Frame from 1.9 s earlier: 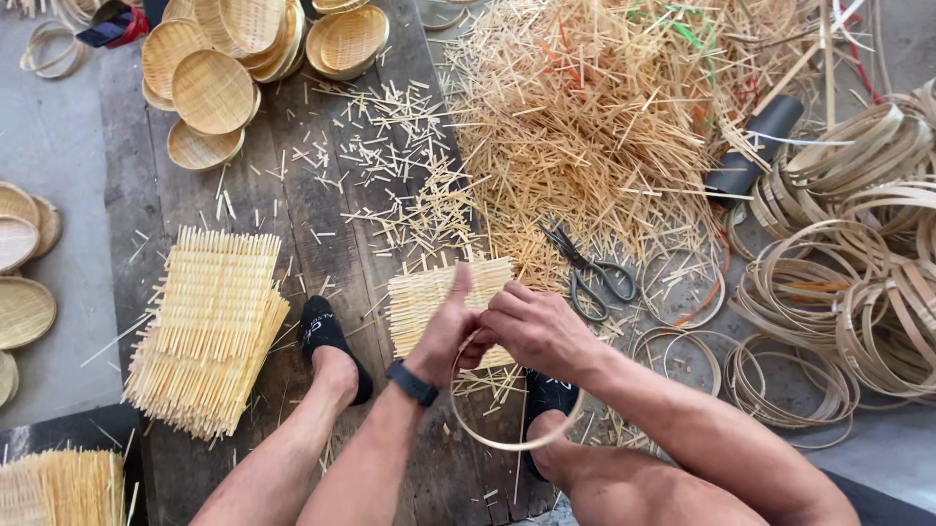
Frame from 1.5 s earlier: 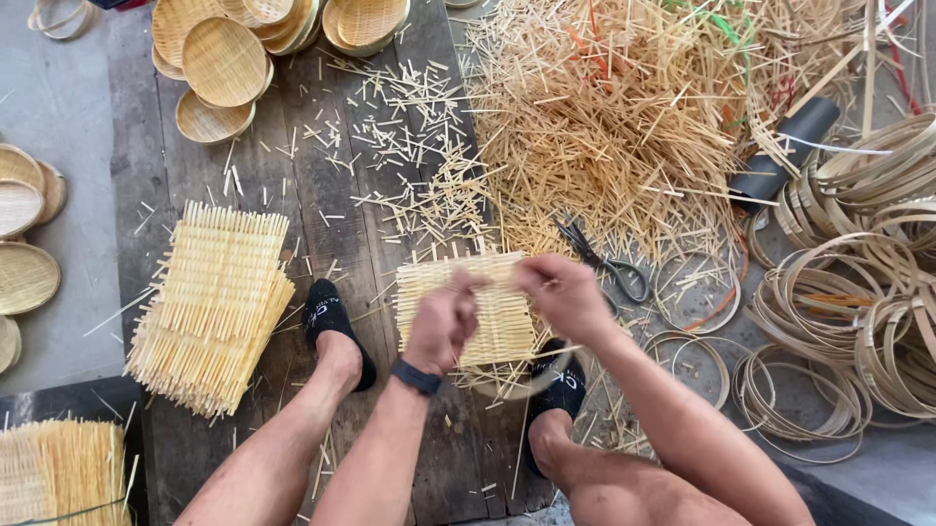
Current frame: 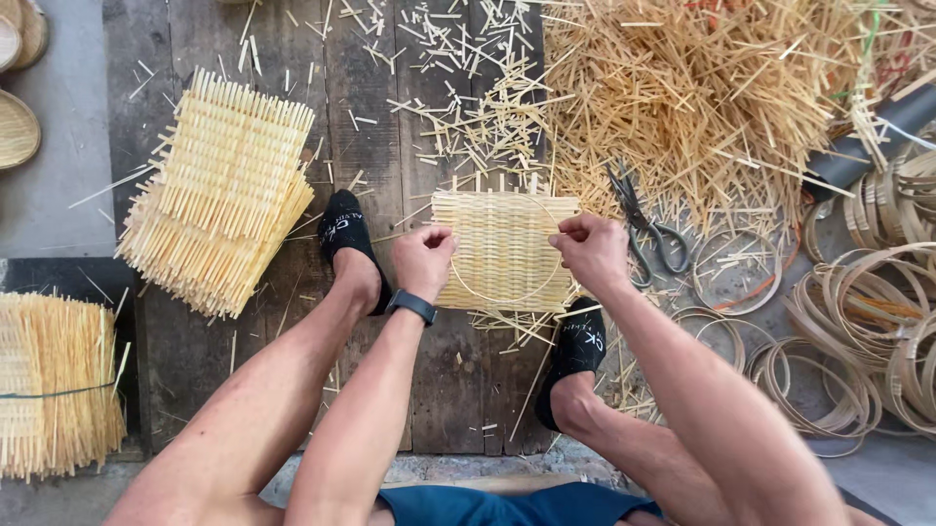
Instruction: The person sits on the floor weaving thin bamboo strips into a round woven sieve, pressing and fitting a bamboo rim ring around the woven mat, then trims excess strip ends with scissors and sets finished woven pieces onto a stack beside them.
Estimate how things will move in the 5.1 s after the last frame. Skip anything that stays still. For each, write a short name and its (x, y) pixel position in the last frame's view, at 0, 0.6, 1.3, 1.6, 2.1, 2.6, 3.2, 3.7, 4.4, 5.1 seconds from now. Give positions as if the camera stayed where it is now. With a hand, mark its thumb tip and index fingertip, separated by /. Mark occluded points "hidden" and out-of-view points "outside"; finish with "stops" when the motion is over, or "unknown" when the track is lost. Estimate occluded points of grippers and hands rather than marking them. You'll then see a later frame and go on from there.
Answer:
bamboo rim ring: (506, 251) (493, 256) (504, 260) (501, 263) (512, 269) (497, 276) (503, 259) stops
woven bamboo mat: (503, 250) (503, 250) (503, 250) (498, 252) (514, 251) (497, 271) (503, 259) (503, 259) (503, 259) (497, 266)
left hand: (454, 237)/(449, 232) (445, 245)/(439, 241) (455, 258)/(452, 251) (453, 251)/(450, 249) (497, 218)/(499, 215) (491, 215)/(491, 223) (360, 285)/(327, 224) (596, 364)/(652, 222) (410, 227)/(414, 148) (426, 231)/(436, 237)
right hand: (550, 236)/(561, 227) (539, 244)/(548, 237) (550, 247)/(557, 241) (521, 271)/(540, 221) (483, 315)/(478, 261) (510, 216)/(514, 225) (843, 366)/(880, 300) (799, 505)/(840, 456) (742, 240)/(746, 199) (573, 250)/(554, 257)

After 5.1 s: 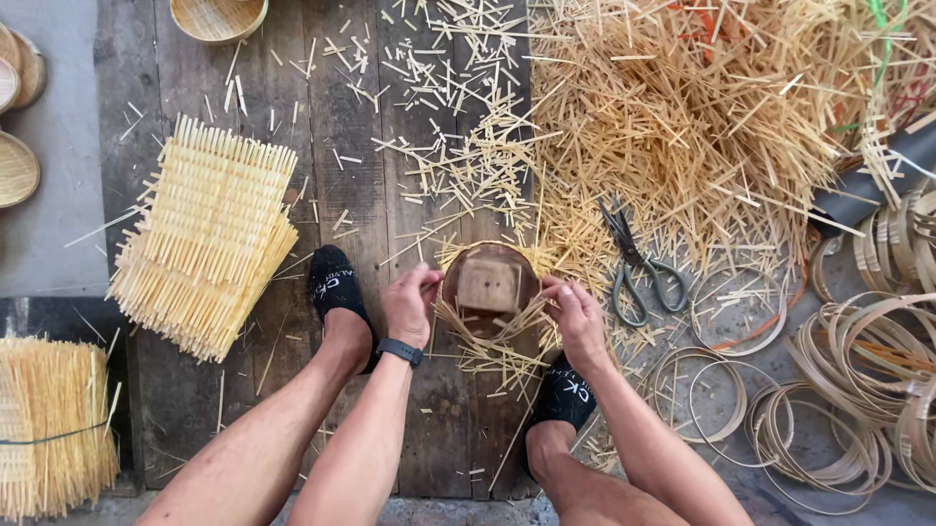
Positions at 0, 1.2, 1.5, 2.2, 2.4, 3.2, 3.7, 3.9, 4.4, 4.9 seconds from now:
large metal scissors: (635, 266) (570, 318) (569, 298) (574, 284) (579, 285) (588, 276) (582, 281) (575, 283) (581, 281) (574, 273)
left hand: (417, 263)/(428, 269) (512, 315)/(497, 264) (538, 312)/(513, 268) (506, 316)/(504, 252) (499, 318)/(505, 257) (514, 332)/(492, 255) (523, 330)/(511, 261) (517, 330)/(517, 262) (500, 314)/(490, 253) (525, 318)/(513, 264)
right hand: (567, 285)/(548, 291) (549, 338)/(562, 345) (576, 325)/(610, 302) (590, 302)/(615, 285) (594, 296)/(610, 285) (603, 290)/(626, 277) (596, 288)/(616, 279) (596, 288)/(608, 277) (600, 298)/(614, 270) (592, 300)/(614, 269)

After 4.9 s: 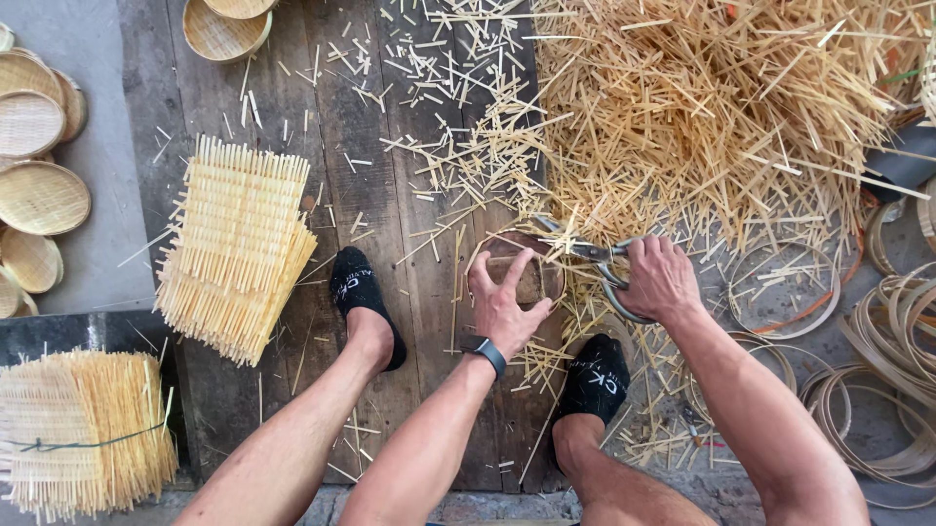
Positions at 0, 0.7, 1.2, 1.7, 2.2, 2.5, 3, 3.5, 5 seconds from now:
bamboo rim ring: (515, 276) (521, 287) (528, 301) (531, 305) (531, 301) (525, 286) (514, 286) (506, 274) hidden
woven bamboo mat: (515, 276) (521, 287) (528, 301) (531, 305) (531, 301) (525, 286) (514, 286) (506, 274) hidden
round wooden mold with block handle: (515, 276) (523, 289) (528, 302) (531, 308) (531, 301) (523, 282) (526, 290) (551, 295) (506, 269)
large metal scissors: (600, 257) (608, 263) (675, 241) stops
left hand: (549, 307)/(532, 252) (508, 331)/(552, 296) (510, 250)/(506, 250) (518, 259)/(512, 255) (492, 291)/(485, 286) (485, 299)/(492, 292) (493, 297)/(493, 285) (474, 246)/(485, 255) (303, 227)/(253, 205)
right hand: (622, 283)/(644, 250) (632, 276)/(643, 273) (573, 292)/(576, 281) (567, 281)/(573, 281) (572, 301)/(570, 305) (569, 303)/(561, 305) (576, 287)/(578, 272) (566, 301)/(564, 266) (575, 307)/(566, 312)

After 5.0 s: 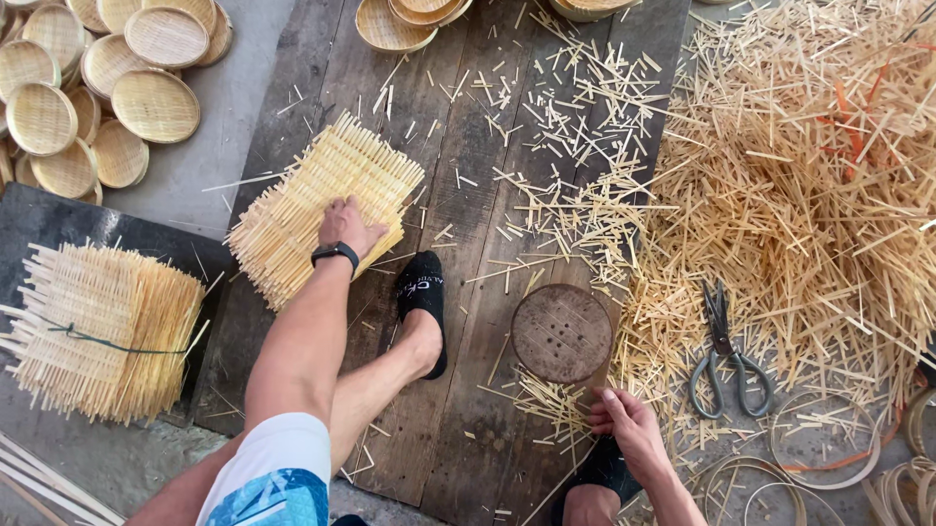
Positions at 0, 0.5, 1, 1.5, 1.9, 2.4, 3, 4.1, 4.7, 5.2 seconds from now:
woven bamboo mat: (345, 193) (523, 247) (553, 340) (523, 341) (565, 350) stops
bamboo rim ring: (823, 443) (823, 443) (823, 443) (823, 443) (849, 458) outside (561, 350) (589, 369) (559, 328) (557, 327)
left hand: (384, 227)/(347, 193) (500, 306)/(520, 292) (509, 320)/(497, 301) (477, 323)/(460, 302) (543, 332)/(542, 303) (623, 359)/(633, 427) (523, 275)/(559, 309) (559, 283)/(543, 309) (517, 307)/(513, 292) (514, 308)/(508, 297)
right hand: (607, 392)/(594, 392) (655, 351)/(622, 345) (599, 349)/(610, 342) (691, 386)/(716, 386) (791, 438)/(791, 425) (656, 468)/(669, 461) (707, 331)/(683, 308) (683, 329)/(647, 350) (611, 337)/(619, 328) (611, 334)/(617, 328)

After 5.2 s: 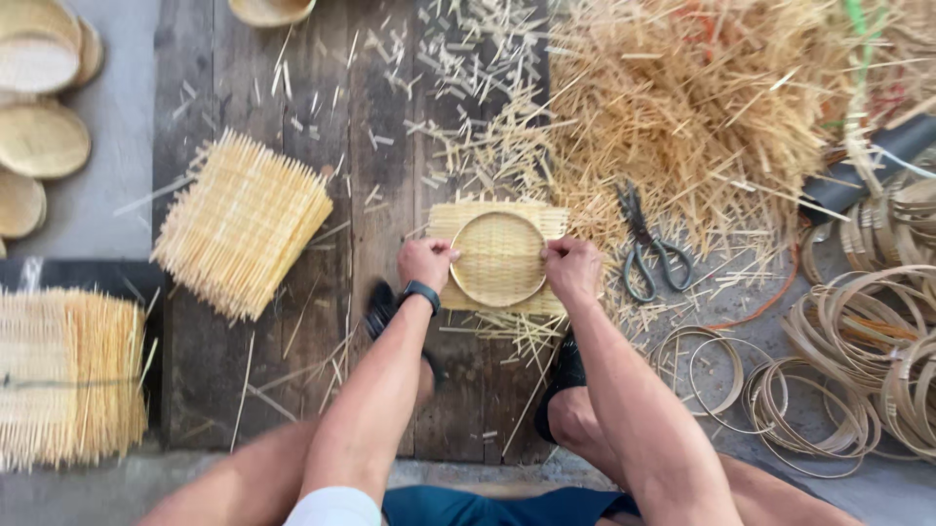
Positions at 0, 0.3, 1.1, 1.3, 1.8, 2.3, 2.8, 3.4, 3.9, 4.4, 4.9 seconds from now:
round wooden mold with block handle: hidden hidden hidden hidden hidden hidden hidden hidden (513, 209) (497, 259) (511, 265)
large metal scissors: (646, 245) (646, 245) (646, 245) (646, 245) (646, 245) (646, 245) (646, 245) (646, 245) (646, 245) (640, 247) (624, 297)
woven bamboo mat: (497, 257) (497, 257) (498, 261) (519, 253) (527, 255) (509, 275) (505, 277) (504, 275) (532, 226) (499, 250) (516, 252)
bamboo rim ring: (499, 259) (501, 261) (494, 272) (508, 276) (511, 274) (503, 284) (501, 283) (499, 283) (525, 227) (497, 258) (511, 263)
left hand: (456, 252)/(448, 244) (460, 252)/(453, 244) (457, 244)/(452, 238) (502, 227)/(505, 216) (502, 228)/(503, 223) (502, 230)/(496, 236) (503, 221)/(494, 235) (500, 217)/(487, 243) (510, 251)/(500, 229) (524, 283)/(472, 231) (517, 309)/(534, 246)
right hand: (547, 250)/(551, 244) (549, 248)/(549, 244) (538, 260)/(540, 247) (465, 328)/(477, 262) (489, 321)/(481, 271) (516, 233)/(514, 232) (515, 220)/(517, 242) (511, 214)/(515, 241) (663, 242)/(690, 257) (634, 284)/(663, 257) (606, 316)/(630, 323)

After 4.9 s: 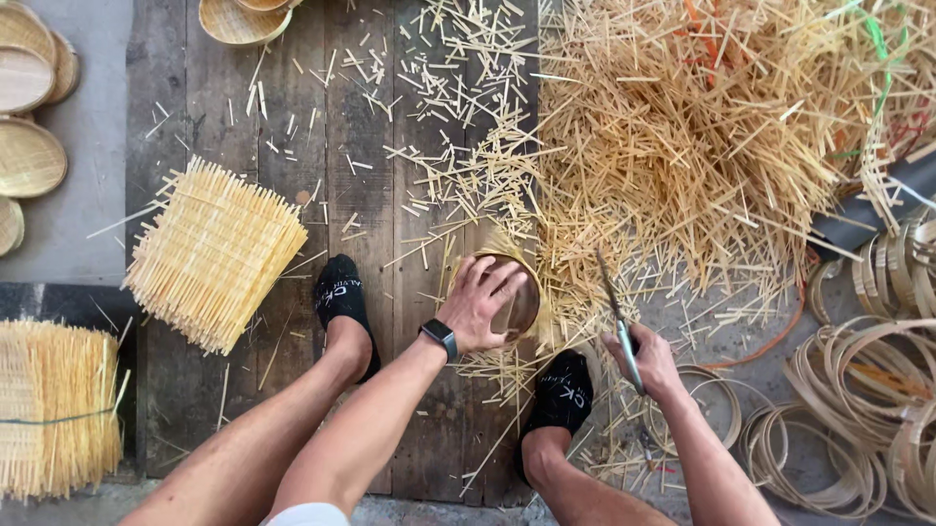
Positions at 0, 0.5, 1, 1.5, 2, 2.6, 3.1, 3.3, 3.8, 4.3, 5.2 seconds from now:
round wooden mold with block handle: (499, 295) (499, 304) (516, 302) (514, 303) (506, 302) (513, 306) (511, 309) (507, 301) (512, 307) (505, 307) (503, 303)
large metal scissors: (620, 324) (559, 328) (582, 318) (592, 310) (591, 307) (579, 299) (578, 300) (585, 301) (572, 293) (573, 296) (581, 296)
bamboo rim ring: (497, 295) (497, 304) (514, 302) (513, 303) (504, 302) (512, 306) (510, 309) (505, 302) (510, 307) (504, 306) (503, 303)
left hand: (505, 340)/(521, 277) (500, 332)/(501, 272) (531, 323)/(495, 267) (521, 329)/(507, 269) (531, 333)/(492, 268) (525, 334)/(509, 268) (507, 343)/(524, 280) (528, 333)/(496, 266) (521, 338)/(524, 276) (501, 345)/(530, 292) (511, 339)/(525, 295)
right hand: (600, 347)/(626, 353) (546, 341)/(553, 364) (583, 347)/(615, 332) (602, 317)/(624, 315) (602, 315)/(623, 308) (588, 319)/(618, 303) (596, 312)/(616, 300) (596, 318)/(620, 301) (589, 314)/(615, 299) (591, 309)/(608, 294) (602, 307)/(614, 292)

